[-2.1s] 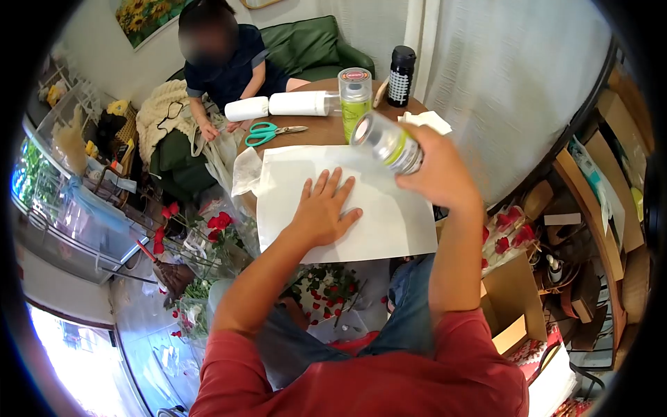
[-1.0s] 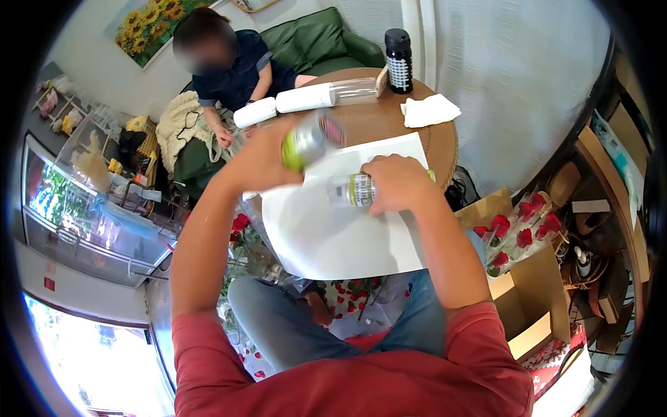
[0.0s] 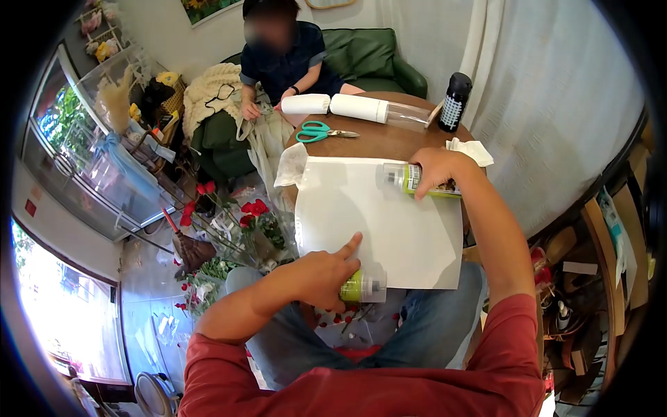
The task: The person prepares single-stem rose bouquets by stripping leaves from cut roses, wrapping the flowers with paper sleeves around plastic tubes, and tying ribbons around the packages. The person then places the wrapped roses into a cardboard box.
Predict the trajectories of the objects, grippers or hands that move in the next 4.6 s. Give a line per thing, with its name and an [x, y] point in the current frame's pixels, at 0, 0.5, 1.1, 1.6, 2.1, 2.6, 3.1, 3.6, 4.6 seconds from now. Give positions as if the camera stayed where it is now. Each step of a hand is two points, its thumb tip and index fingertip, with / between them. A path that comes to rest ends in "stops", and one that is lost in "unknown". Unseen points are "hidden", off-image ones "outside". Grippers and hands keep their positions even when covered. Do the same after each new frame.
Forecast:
green and white spray can with clear cap: [422, 179] [426, 173] [431, 213] [433, 215] [433, 215] [438, 214] [447, 220] [455, 211] hidden
lime green spray can with clear cap: [346, 286] [352, 262] [340, 210] [337, 209] [332, 212] [336, 203] [338, 209] [337, 204] hidden
white wrapping paper sheet with clear edge: [377, 222] [379, 200] [385, 182] [385, 180] [385, 177] [391, 179] [391, 188] [395, 192] [407, 204]
left hand: [337, 306]/[348, 270] [339, 281]/[349, 245] [335, 230]/[344, 199] [349, 235]/[365, 198] [364, 230]/[366, 192] [376, 217]/[371, 188] [377, 215]/[366, 203] [372, 198]/[358, 202] [376, 190]/[356, 201]
right hand: [421, 200]/[417, 176] [429, 192]/[424, 172] [420, 249]/[402, 188] [435, 235]/[399, 191] [413, 233]/[407, 195] [385, 226]/[387, 186] [392, 223]/[407, 202] [387, 210]/[412, 205] [389, 203]/[406, 202]

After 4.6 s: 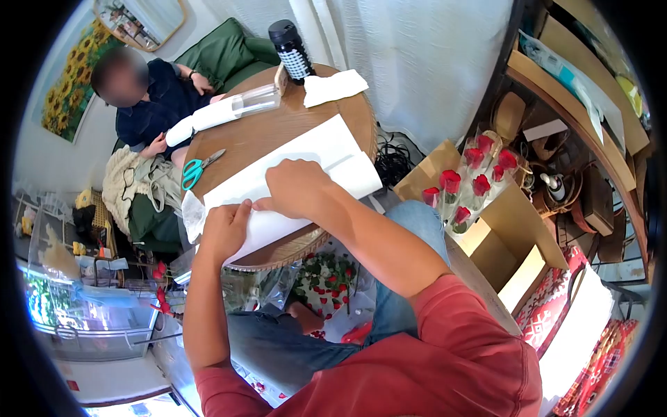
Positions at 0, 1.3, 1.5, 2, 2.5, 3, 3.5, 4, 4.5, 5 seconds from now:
white wrapping paper sheet with clear edge: [292, 190] [293, 168] [288, 168] [286, 164] [288, 178] [300, 198] [314, 197] stops
left hand: [247, 203]/[242, 221] [252, 181]/[247, 191] [247, 180]/[245, 189] [242, 170]/[237, 178] [244, 179]/[238, 200] [299, 159]/[301, 153] [348, 148]/[346, 147] stops
right hand: [259, 211]/[283, 193] [265, 180]/[272, 179] [257, 175]/[265, 174] [260, 165]/[270, 167] [258, 182]/[271, 184] [254, 232]/[270, 201] [266, 228]/[270, 204] [270, 226]/[271, 203] [266, 228]/[268, 206] [265, 229]/[267, 206]

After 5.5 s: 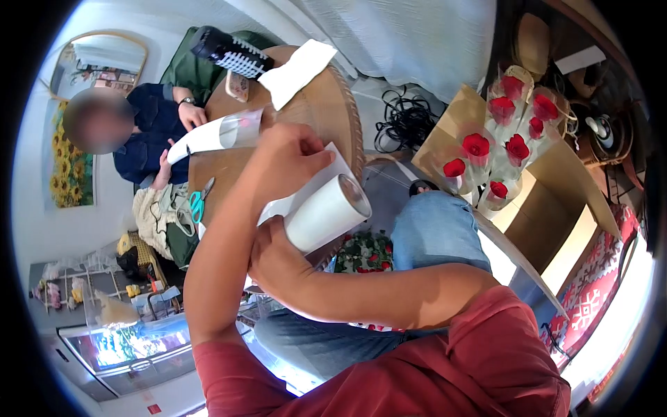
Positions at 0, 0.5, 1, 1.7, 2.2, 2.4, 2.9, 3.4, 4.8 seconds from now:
white wrapping paper sheet with clear edge: [296, 221] [281, 232] [266, 245] [270, 253] [284, 229] [288, 222] [294, 211] [295, 213] [289, 204]
white tape backing strip: [321, 154] [222, 211] hidden hidden hidden hidden hidden hidden hidden
left hand: [321, 153]/[314, 155] [191, 211]/[189, 217] [157, 370]/[161, 376] [265, 295]/[240, 260] [264, 290]/[246, 252] [262, 287]/[246, 250] [266, 282]/[249, 242] [268, 287]/[255, 244] [273, 271]/[250, 234]
right hand: [261, 267]/[261, 239] [260, 272]/[257, 235] [259, 278]/[251, 243] [278, 276]/[252, 254] [270, 278]/[277, 234] [262, 278]/[277, 232] [270, 267]/[276, 228] [281, 268]/[278, 235] [247, 240]/[264, 224]

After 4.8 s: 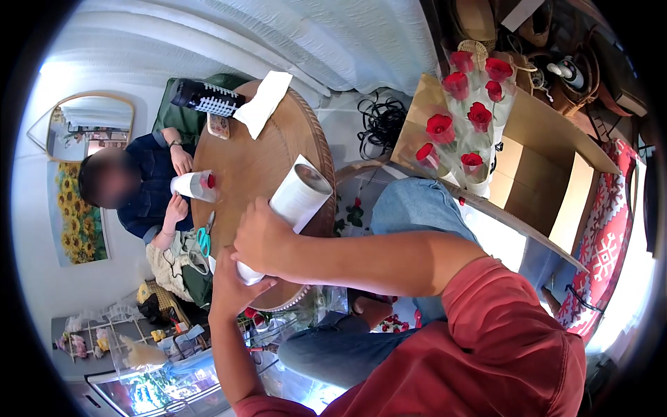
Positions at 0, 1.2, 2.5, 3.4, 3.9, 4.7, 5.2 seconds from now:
white wrapping paper sheet with clear edge: [278, 219] [244, 207] [168, 158] [164, 169] [170, 160] [175, 167] [168, 186]
left hand: [275, 282]/[249, 252] [219, 242]/[211, 229] [149, 245]/[134, 222] [104, 201]/[99, 191] [185, 193]/[169, 188] [272, 209]/[237, 195] [271, 206]/[244, 195]
right hand: [246, 257]/[260, 241] [244, 218]/[230, 193] [227, 222]/[219, 187] [239, 223]/[228, 187] [235, 224]/[222, 186] [296, 116]/[297, 106] [381, 188]/[383, 176]

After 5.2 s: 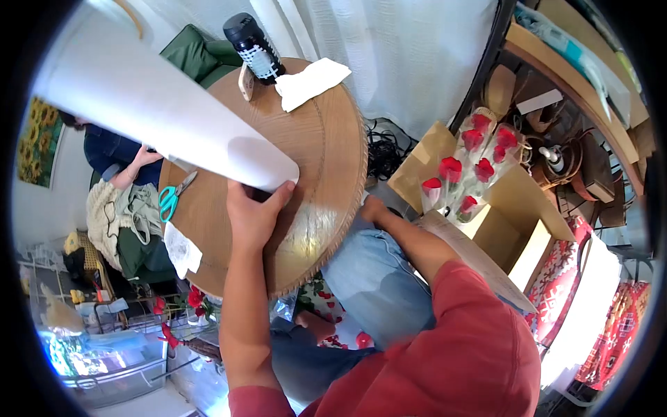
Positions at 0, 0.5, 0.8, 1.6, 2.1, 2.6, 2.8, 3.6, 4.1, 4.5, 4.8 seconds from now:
white wrapping paper sheet with clear edge: [172, 117] [219, 114] [150, 108] [228, 279] [218, 303] [183, 351] [193, 353] stops
black ribbon: hidden hidden hidden hidden [270, 220] [330, 325] [300, 343] [273, 297] [245, 251] [245, 214] [207, 252]
left hand: [290, 185]/[258, 163] [292, 185]/[261, 163] [259, 136]/[217, 127] [261, 232]/[281, 230] [254, 257]/[245, 272] [244, 319]/[233, 314] [265, 340]/[264, 333] [263, 304]/[270, 300] [211, 267]/[214, 262] [210, 240]/[218, 231] [181, 238]/[186, 230]
right hand: [361, 208]/[364, 197] [357, 175]/[364, 170] [354, 170]/[354, 171] [248, 212]/[259, 223] [259, 229]/[269, 220] [343, 314]/[332, 315] [332, 331]/[322, 331] [330, 283]/[317, 281] [289, 218]/[282, 214] [244, 199]/[247, 193] [224, 191]/[243, 192]

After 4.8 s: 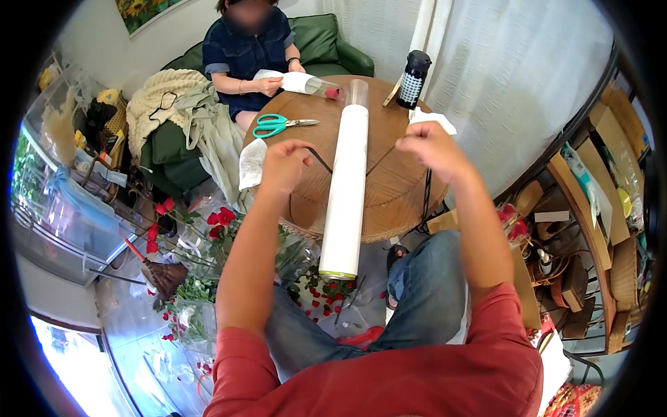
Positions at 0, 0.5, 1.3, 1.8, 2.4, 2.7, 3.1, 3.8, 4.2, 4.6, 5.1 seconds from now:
white wrapping paper sheet with clear edge: [347, 186] [347, 186] [347, 186] [367, 185] [374, 194] [366, 194] [371, 190] [412, 203] stops
black ribbon: [331, 172] [337, 171] [373, 142] [378, 129] [375, 123] [339, 129] [354, 117] [380, 117] [373, 102] [374, 100] [370, 103]
left hand: [305, 151]/[313, 149] [239, 73]/[243, 89] outside/[245, 4] [379, 205]/[348, 179] [377, 208]/[349, 196] [385, 212]/[349, 204] [374, 204]/[360, 192] [344, 59]/[317, 38] outside/[343, 6] [369, 52]/[367, 54] [384, 40]/[390, 38]
right hand: [398, 141]/[410, 150] [377, 5]/[345, 24] [287, 61]/[282, 63] [320, 32]/[310, 51] [324, 28]/[315, 50] [306, 38]/[300, 57] [337, 26]/[329, 47] [373, 28]/[367, 53] [371, 24]/[366, 35] [389, 24]/[384, 22] [393, 31]/[388, 28]

